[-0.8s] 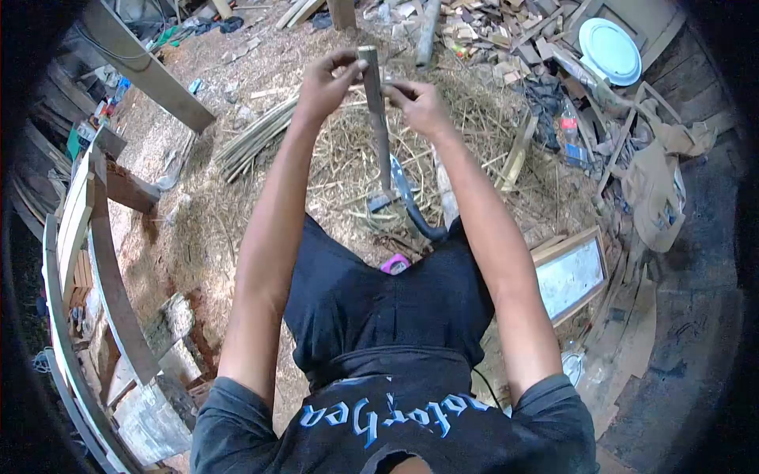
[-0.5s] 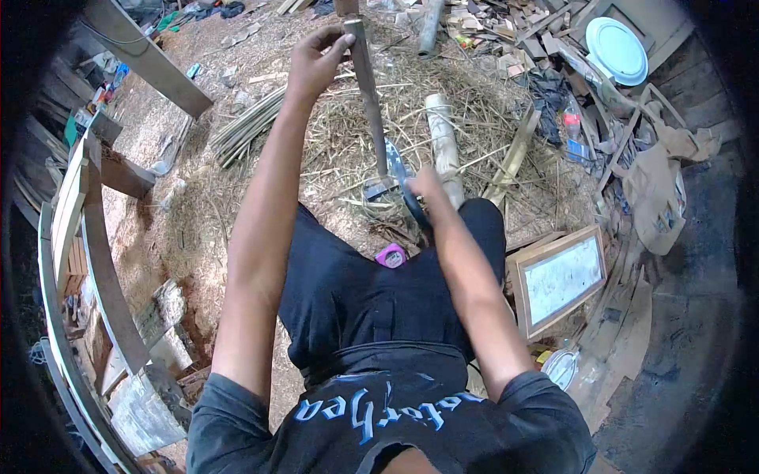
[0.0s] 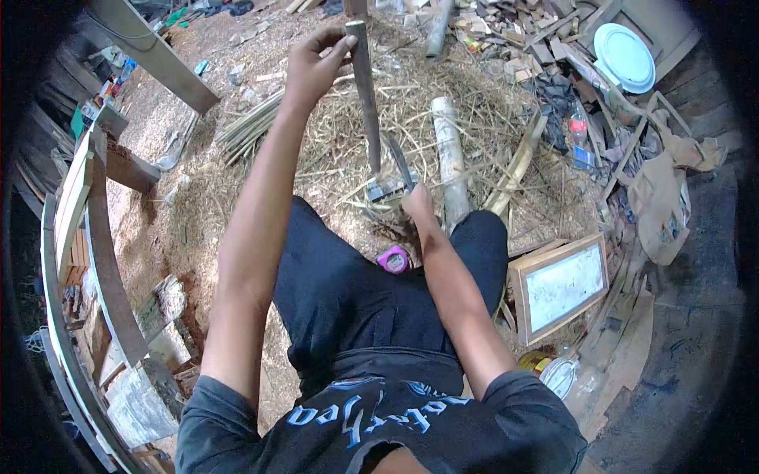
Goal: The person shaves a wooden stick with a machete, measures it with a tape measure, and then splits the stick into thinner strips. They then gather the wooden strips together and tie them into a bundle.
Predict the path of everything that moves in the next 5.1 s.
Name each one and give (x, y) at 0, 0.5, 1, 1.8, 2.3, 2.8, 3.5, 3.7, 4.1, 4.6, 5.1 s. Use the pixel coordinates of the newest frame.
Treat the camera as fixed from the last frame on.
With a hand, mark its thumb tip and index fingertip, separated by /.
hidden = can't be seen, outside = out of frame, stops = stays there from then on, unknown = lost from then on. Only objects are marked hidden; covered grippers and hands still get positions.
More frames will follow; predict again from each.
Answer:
machete with black handle: (406, 175) (411, 46) (369, 38) (357, 30) (366, 41) (384, 94) (377, 101) (364, 46) (388, 103) (409, 143) (395, 153)
long brown wooden stick: (366, 97) (376, 112) (373, 120) (371, 116) (371, 113) (378, 114) (372, 110) (365, 69) (385, 106) (415, 114) (376, 106)
left hand: (353, 41)/(353, 37) (367, 60)/(363, 54) (368, 67)/(361, 58) (353, 68)/(354, 58) outside (371, 37)/(350, 56) (344, 56)/(333, 73) outside/(318, 10) (362, 46)/(351, 62) (377, 111)/(371, 123) (380, 84)/(379, 80)
right hand: (406, 189)/(416, 190) (410, 99)/(425, 92) (387, 92)/(405, 88) (387, 100)/(409, 91) (386, 106)/(408, 96) (415, 126)/(432, 129) (409, 127)/(424, 125) (411, 86)/(431, 89) (418, 133)/(432, 131) (429, 152)/(442, 151) (414, 174)/(414, 171)

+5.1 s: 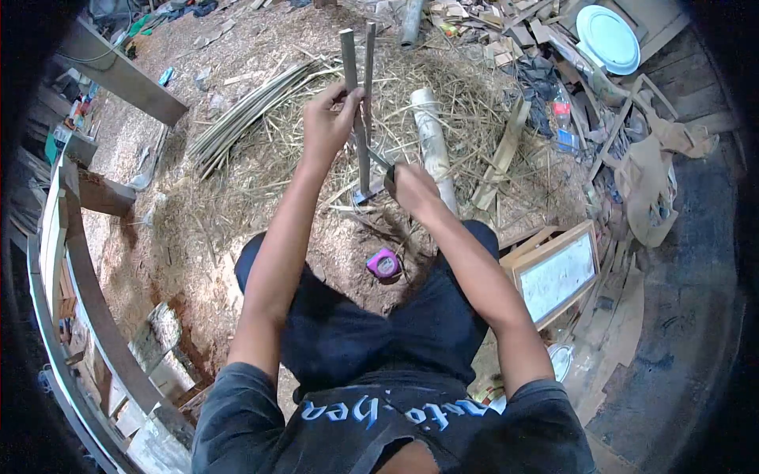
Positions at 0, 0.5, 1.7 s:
machete with black handle: (379, 161) (381, 167) (371, 193)
long brown wooden stick: (357, 116) (356, 126) (332, 137)
thin split wooden strip: (368, 89) (395, 93) (451, 141)
left hand: (360, 91)/(358, 86) (358, 100)/(358, 95) (322, 107)/(319, 107)
right hand: (400, 181)/(400, 177) (378, 186)/(389, 195) (366, 203)/(376, 210)

